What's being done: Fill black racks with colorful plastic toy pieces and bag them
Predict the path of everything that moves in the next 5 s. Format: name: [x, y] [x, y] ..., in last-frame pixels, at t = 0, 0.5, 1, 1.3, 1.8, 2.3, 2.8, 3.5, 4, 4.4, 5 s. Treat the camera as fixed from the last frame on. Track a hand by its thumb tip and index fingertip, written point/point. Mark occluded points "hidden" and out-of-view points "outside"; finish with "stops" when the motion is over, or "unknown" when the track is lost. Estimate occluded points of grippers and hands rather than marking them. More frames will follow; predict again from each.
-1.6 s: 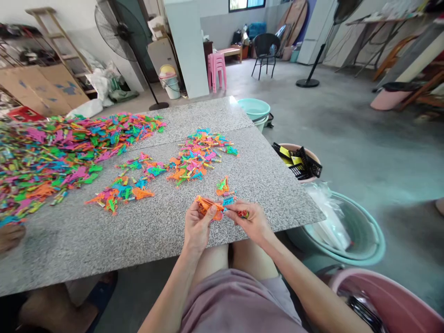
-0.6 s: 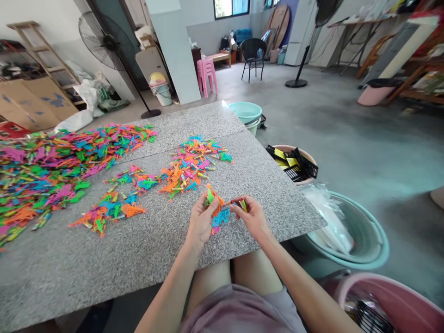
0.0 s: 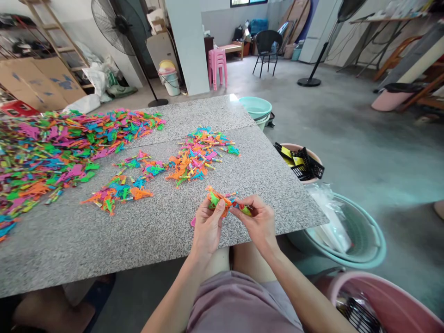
orange toy gun with green trigger: [219, 201] [219, 200] [183, 169] hidden hidden hidden hidden hidden hidden hidden hidden
blue toy gun: [229, 204] [229, 204] [229, 204] [231, 201] [228, 207] [221, 211] [218, 210] [217, 205] [165, 178] stops
left hand: [226, 202]/[224, 199] [225, 200]/[220, 198] [216, 176]/[207, 174] [236, 214]/[229, 201] [230, 202]/[232, 202] [229, 210]/[225, 209] [227, 209]/[224, 211] [221, 197]/[220, 201] [218, 229]/[204, 215] [207, 207]/[206, 208] [210, 216]/[205, 218]
right hand: [232, 206]/[236, 207] [236, 212]/[228, 206] [253, 196]/[253, 198] [243, 202]/[243, 210] [239, 201]/[234, 198] [237, 214]/[233, 213] [236, 216]/[234, 214] [232, 214]/[227, 208] [231, 192]/[226, 188] [222, 212]/[219, 211] [224, 221]/[223, 217]

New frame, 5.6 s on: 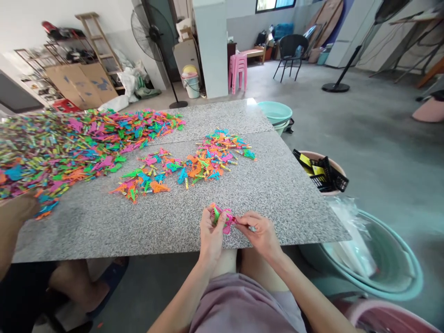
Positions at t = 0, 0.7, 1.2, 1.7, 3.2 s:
pink toy gun with green trigger: [222, 217] [223, 210] [261, 175] stops
left hand: [228, 212]/[220, 211] [226, 204]/[220, 204] [229, 237]/[224, 225] [141, 174]/[134, 172] [175, 157]/[171, 152]
right hand: [236, 223]/[232, 224] [238, 216]/[233, 214] [246, 193]/[247, 184] stops

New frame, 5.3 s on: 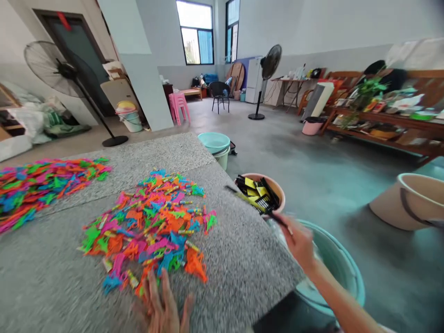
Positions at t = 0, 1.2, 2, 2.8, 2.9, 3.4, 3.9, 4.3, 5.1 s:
black plastic rack: [255, 203] [256, 286] outside [177, 330] outside outside outside outside [173, 332]
blue toy gun with green trigger: hidden hidden [164, 270] [162, 327] [167, 332] outside outside outside outside
orange toy gun: hidden hidden hidden hidden [209, 249] [209, 249] [209, 249] [209, 249] [229, 250]
right hand: [281, 220]/[274, 212] [241, 324]/[228, 285] [173, 274]/[164, 254] [181, 294]/[168, 289] [178, 308]/[162, 308] outside outside/[165, 325] [190, 263]/[184, 263] [215, 295]/[213, 287]

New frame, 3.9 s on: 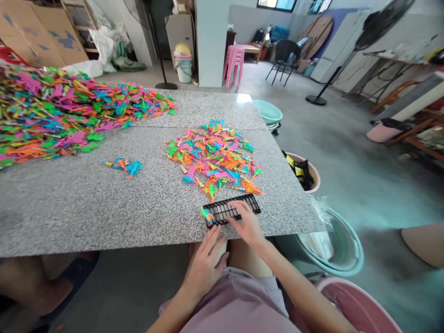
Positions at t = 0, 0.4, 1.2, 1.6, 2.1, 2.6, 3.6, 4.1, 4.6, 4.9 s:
black plastic rack: [232, 210] [233, 210] [234, 211] [235, 211] [235, 207] [237, 205] [233, 211] [231, 210] [241, 205] [242, 207]
orange toy gun: [250, 188] [250, 188] [271, 191] [210, 197] [205, 210] [203, 208] [206, 213] [206, 216] stops
orange toy gun with green trigger: hidden hidden hidden hidden hidden hidden hidden [218, 172] [215, 218] [210, 218]
left hand: [225, 251]/[225, 236] [216, 224]/[210, 222] [214, 227]/[209, 226] [214, 227]/[209, 228] [215, 225]/[209, 224] [212, 226]/[212, 223] [219, 216]/[218, 199] [213, 223]/[215, 202] [211, 222]/[216, 201] [219, 222]/[222, 206]
right hand: [228, 218]/[225, 208] [239, 188]/[234, 187] [259, 208]/[257, 205] [207, 208]/[205, 201] [208, 211]/[202, 206] [206, 208]/[202, 209] [196, 188]/[196, 190] [220, 183]/[218, 176] [215, 226]/[212, 224] [208, 224]/[206, 226]

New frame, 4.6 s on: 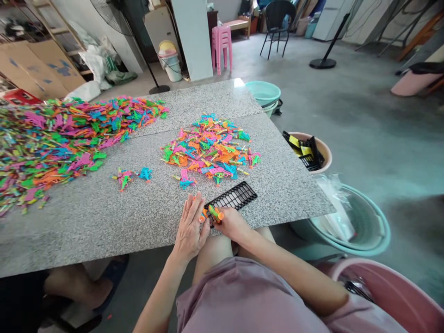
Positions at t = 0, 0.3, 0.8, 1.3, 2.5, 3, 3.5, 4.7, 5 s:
pink toy gun with green trigger: [253, 159] [253, 159] [253, 159] [253, 159] [253, 159] [253, 159] [253, 159] [253, 159] [265, 170]
orange toy gun: [204, 216] [203, 216] [201, 214] [199, 216] [196, 217] stops
orange toy gun with green trigger: [216, 215] [208, 216] [206, 219] [205, 223] [201, 225] stops
blue toy gun: hidden [231, 171] [231, 171] [209, 203] [195, 201] [195, 199] [197, 197] [196, 199] [200, 205]
pink toy gun with green trigger: hidden hidden hidden [214, 176] [214, 176] [223, 204] [205, 219] stops
left hand: [208, 220]/[207, 200] [215, 219]/[215, 203] [211, 219]/[211, 209] [209, 225]/[212, 213] [207, 225]/[208, 213] stops
right hand: [216, 222]/[213, 221] [209, 221]/[208, 223] [243, 173]/[241, 166] [206, 206]/[206, 204] [216, 180]/[209, 179] [213, 215]/[214, 215] [211, 229]/[207, 223] [287, 166]/[277, 167] [270, 176]/[264, 175]

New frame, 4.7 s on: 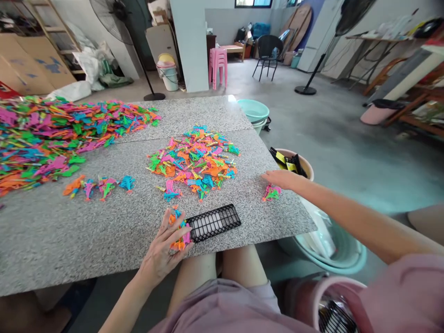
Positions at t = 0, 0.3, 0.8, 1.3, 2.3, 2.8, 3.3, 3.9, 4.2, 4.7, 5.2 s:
pink toy gun with green trigger: [271, 192] [252, 185] [190, 221] [185, 218] hidden hidden hidden hidden hidden hidden hidden
blue toy gun: [178, 216] [183, 223] [182, 225] [179, 218] hidden hidden hidden hidden hidden hidden hidden
blue and orange toy gun: hidden hidden hidden hidden [201, 227] [189, 232] stops
orange toy gun: hidden hidden hidden hidden hidden hidden hidden hidden hidden [214, 174] [222, 206]
right hand: [272, 183]/[264, 183] [256, 192]/[251, 191] [190, 222]/[190, 221] unknown

